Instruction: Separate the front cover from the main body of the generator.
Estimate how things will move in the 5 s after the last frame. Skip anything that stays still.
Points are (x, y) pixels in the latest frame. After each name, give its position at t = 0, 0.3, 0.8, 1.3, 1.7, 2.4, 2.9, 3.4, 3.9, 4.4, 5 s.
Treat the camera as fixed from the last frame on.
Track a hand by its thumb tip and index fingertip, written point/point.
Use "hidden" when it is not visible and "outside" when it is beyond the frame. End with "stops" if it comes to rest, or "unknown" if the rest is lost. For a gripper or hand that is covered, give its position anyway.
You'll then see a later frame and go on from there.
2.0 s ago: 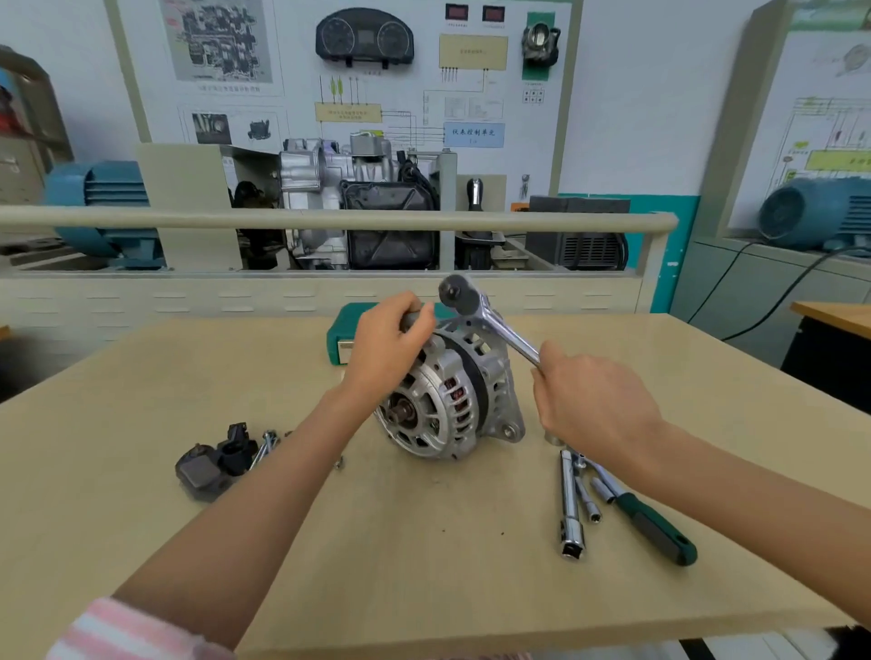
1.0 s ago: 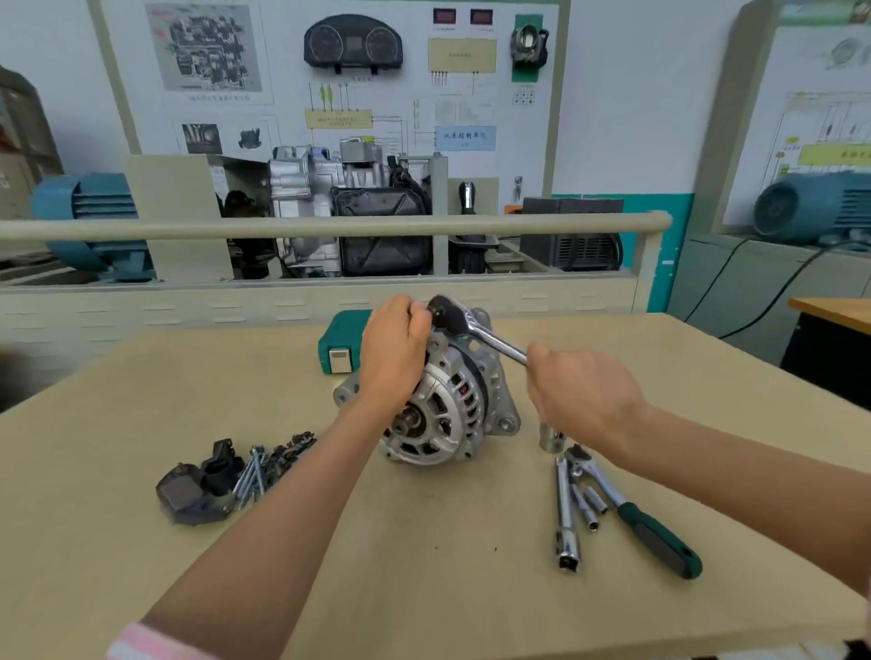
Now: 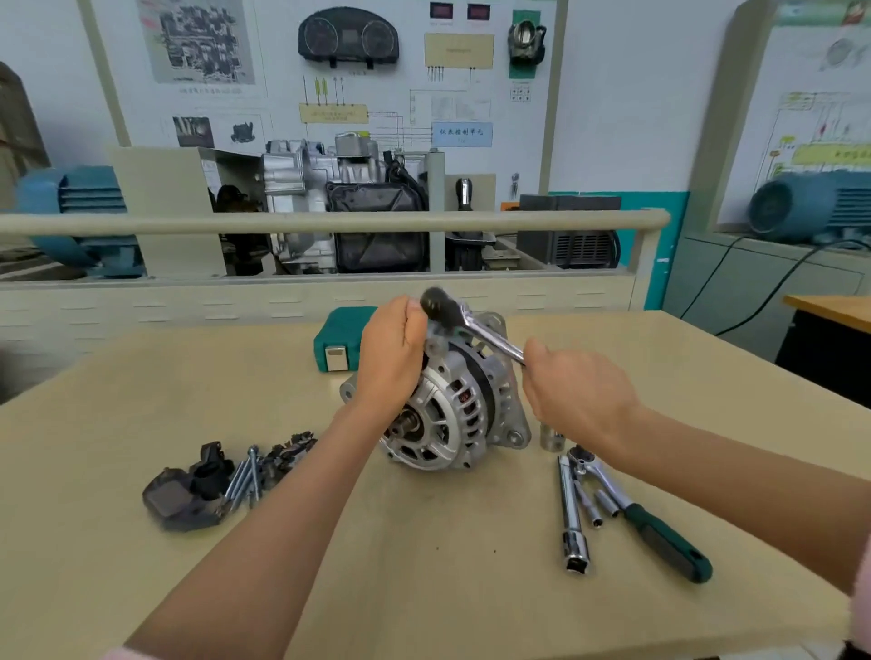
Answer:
red-handled ratchet wrench: (513, 352) (510, 356) (506, 338) (471, 351) (490, 347) (457, 290) (472, 339) (445, 284) (453, 335) (456, 255) (459, 277)
silver generator front cover: (434, 415) (434, 424) (441, 427) (393, 424) (398, 429) (389, 420) (402, 417) (395, 417) (393, 416) (405, 413) (406, 410)
copper-wound stator ring: (479, 381) (482, 386) (481, 390) (442, 380) (447, 385) (425, 359) (422, 358) (416, 349) (406, 347) (414, 345) (413, 343)
generator body with rotor: (504, 391) (506, 397) (503, 391) (465, 381) (466, 386) (432, 340) (430, 344) (419, 331) (413, 335) (412, 325) (409, 324)
left hand: (411, 304)/(414, 332) (419, 305)/(416, 335) (418, 321)/(416, 350) (360, 309)/(362, 335) (376, 306)/(372, 331) (343, 309)/(342, 336) (355, 311)/(351, 338) (339, 324)/(338, 348) (324, 329)/(324, 357) (335, 333)/(333, 359) (334, 334)/(334, 359)
right hand: (530, 358)/(535, 360) (526, 367)/(533, 368) (519, 348)/(534, 351) (474, 356)/(494, 359) (504, 346)/(512, 350) (463, 304)/(481, 312) (475, 339)/(486, 348) (441, 288)/(460, 300) (456, 331)/(471, 335) (447, 260)/(471, 278) (446, 272)/(473, 295)

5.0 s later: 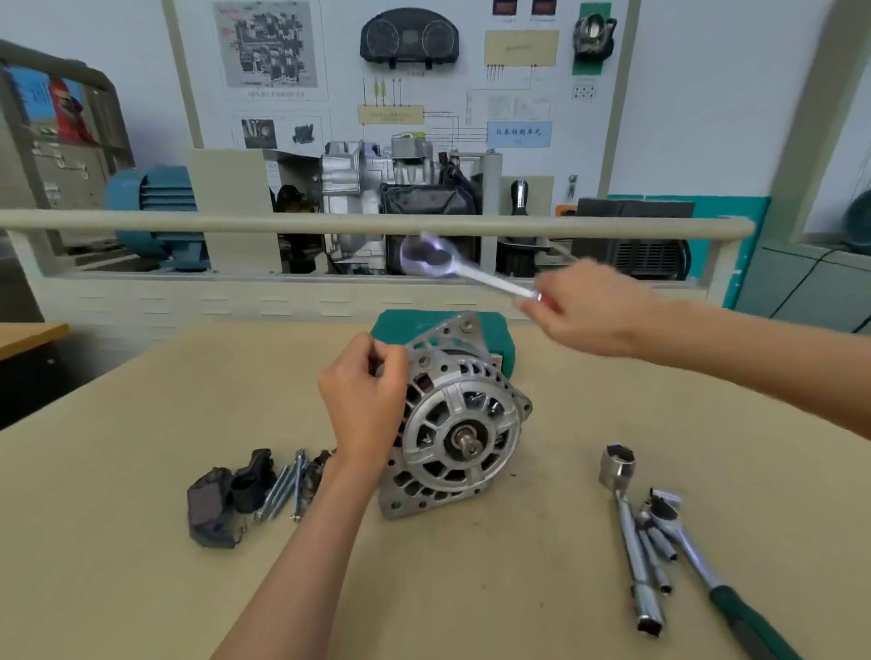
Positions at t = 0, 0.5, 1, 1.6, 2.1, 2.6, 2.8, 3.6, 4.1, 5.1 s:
red-handled ratchet wrench: (523, 291) (535, 342) (573, 321) (553, 343) (522, 305) (519, 301) (596, 317) (721, 454) (723, 516) hidden
silver generator front cover: (459, 433) (472, 432) (467, 423) (447, 421) (453, 421) (452, 419) (430, 425) (476, 465) (476, 468) (374, 508)
copper-wound stator ring: (468, 359) (472, 360) (475, 355) (472, 356) (468, 352) (461, 345) (466, 351) (518, 407) (518, 407) (471, 423)
generator body with rotor: (465, 339) (470, 341) (479, 334) (483, 343) (474, 335) (457, 325) (455, 328) (510, 366) (510, 366) (474, 444)
left hand: (387, 346)/(387, 373) (394, 347)/(394, 375) (386, 325)/(378, 363) (364, 300)/(372, 347) (375, 306)/(378, 351) (382, 308)/(385, 356) (366, 308)/(371, 359) (373, 319)/(380, 373) (360, 327)/(383, 373) (271, 355)/(295, 406)
right hand: (509, 285)/(537, 311) (521, 331)/(540, 347) (559, 328)/(598, 358) (545, 329)/(562, 340) (511, 298)/(539, 313) (512, 301)/(538, 325) (593, 319)/(606, 363) (712, 463)/(735, 500) (711, 509)/(749, 543) (449, 427)/(438, 326)

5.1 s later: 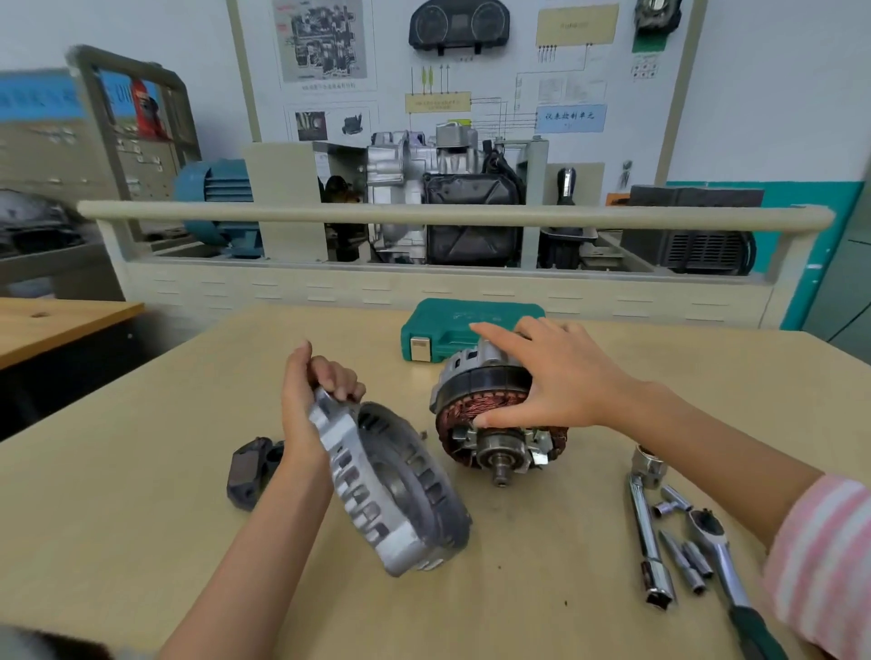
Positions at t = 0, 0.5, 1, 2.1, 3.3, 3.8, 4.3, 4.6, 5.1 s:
silver generator front cover: (392, 483) (390, 530) (344, 437) (406, 367) stops
copper-wound stator ring: (495, 412) (495, 411) (497, 409) (498, 421) (501, 441) (523, 425) (520, 410) stops
generator body with rotor: (497, 433) (498, 434) (499, 432) (503, 432) (539, 446) (534, 448) (527, 429) (523, 413) (522, 462)
left hand: (310, 338)/(329, 386) (350, 448)/(354, 436) (258, 433)/(287, 435) (464, 351)/(464, 339) (528, 431)/(467, 371) (578, 366)/(522, 351) (506, 371)/(497, 351) (520, 459)/(463, 338) (533, 457)/(507, 359)
right hand: (472, 414)/(468, 316) (473, 414)/(467, 314) (475, 415)/(468, 315) (481, 343)/(504, 297) (512, 341)/(545, 358) (568, 331)/(552, 348) (559, 315)/(521, 334) (534, 397)/(553, 328) (533, 469)/(536, 362)

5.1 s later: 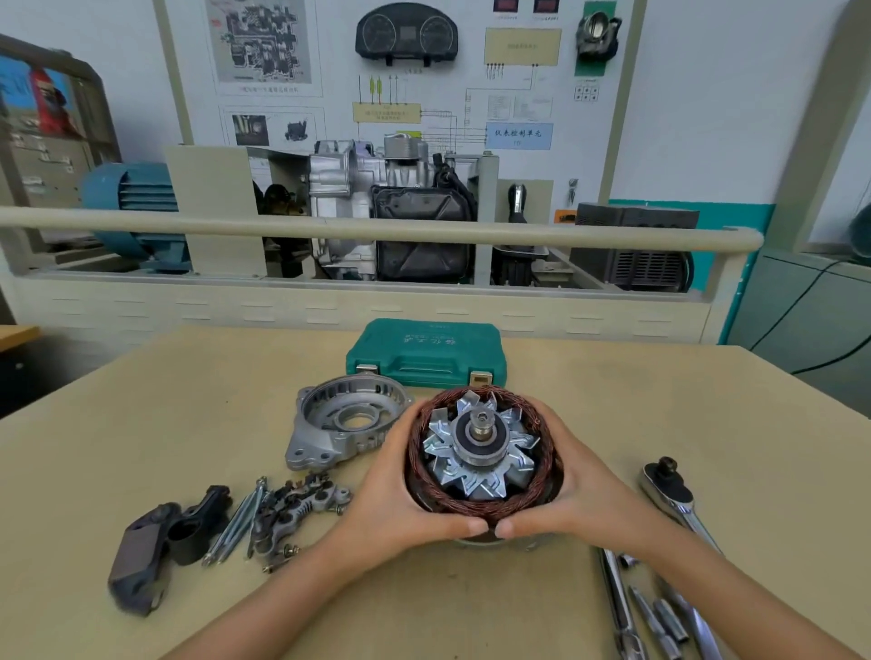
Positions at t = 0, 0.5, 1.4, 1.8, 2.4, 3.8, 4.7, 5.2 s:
copper-wound stator ring: (482, 459) (476, 415) (502, 342) (486, 311) (472, 379) (465, 397) stops
generator body with rotor: (480, 460) (480, 460) (480, 460) (480, 460) (480, 460) (481, 493) (466, 509) (470, 502)
left hand: (491, 517)/(460, 400) (476, 439)/(437, 353) (507, 322)/(454, 271) (482, 303)/(457, 260) (460, 403)/(454, 360) (479, 487)/(472, 415) (469, 525)/(443, 440) (489, 549)/(441, 424)
right hand: (491, 531)/(492, 401) (498, 447)/(490, 363) (511, 334)/(511, 312) (498, 306)/(498, 278) (476, 401)/(483, 359) (488, 497)/(490, 425) (471, 535)/(475, 447) (482, 555)/(471, 429)

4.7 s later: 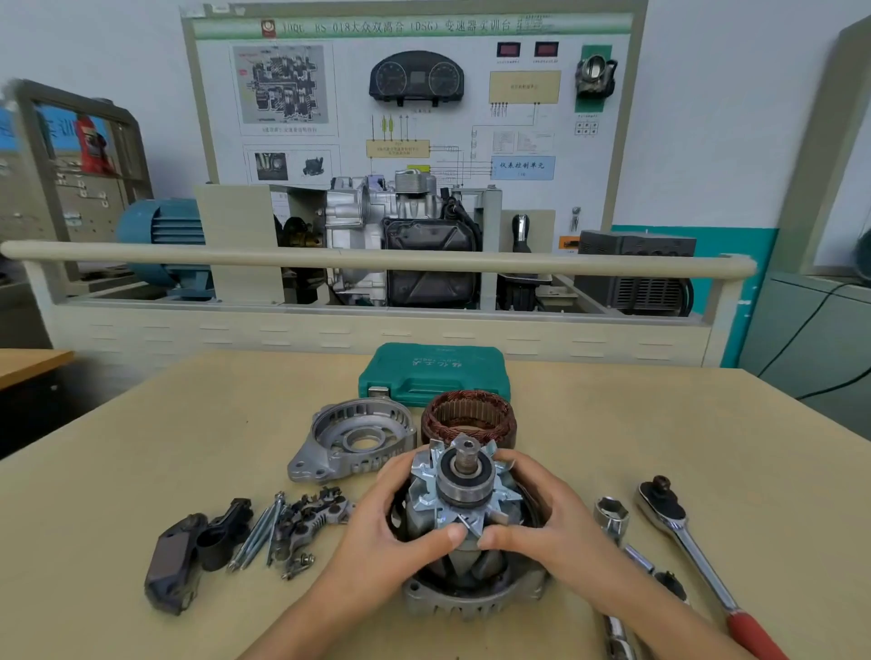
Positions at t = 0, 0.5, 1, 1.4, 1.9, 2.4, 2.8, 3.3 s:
silver generator front cover: (358, 440) (358, 440) (358, 440) (358, 440) (373, 424) (365, 421) (381, 425) (392, 422)
copper-wound stator ring: (468, 419) (468, 419) (468, 419) (468, 419) (468, 419) (466, 415) (495, 436) (504, 437)
generator body with rotor: (467, 520) (471, 514) (471, 517) (441, 522) (420, 525) stops
left hand: (469, 532)/(446, 455) (487, 555)/(445, 441) (424, 571)/(433, 474) (377, 534)/(392, 487) (365, 421)/(372, 398) (400, 445)/(409, 449) (393, 452)/(399, 472) (397, 439)/(411, 439)
right hand: (471, 543)/(475, 462) (479, 560)/(471, 446) (511, 565)/(523, 458) (487, 555)/(487, 450) (501, 434)/(485, 409) (461, 445)/(462, 429) (482, 457)/(470, 439) (481, 456)/(486, 470)

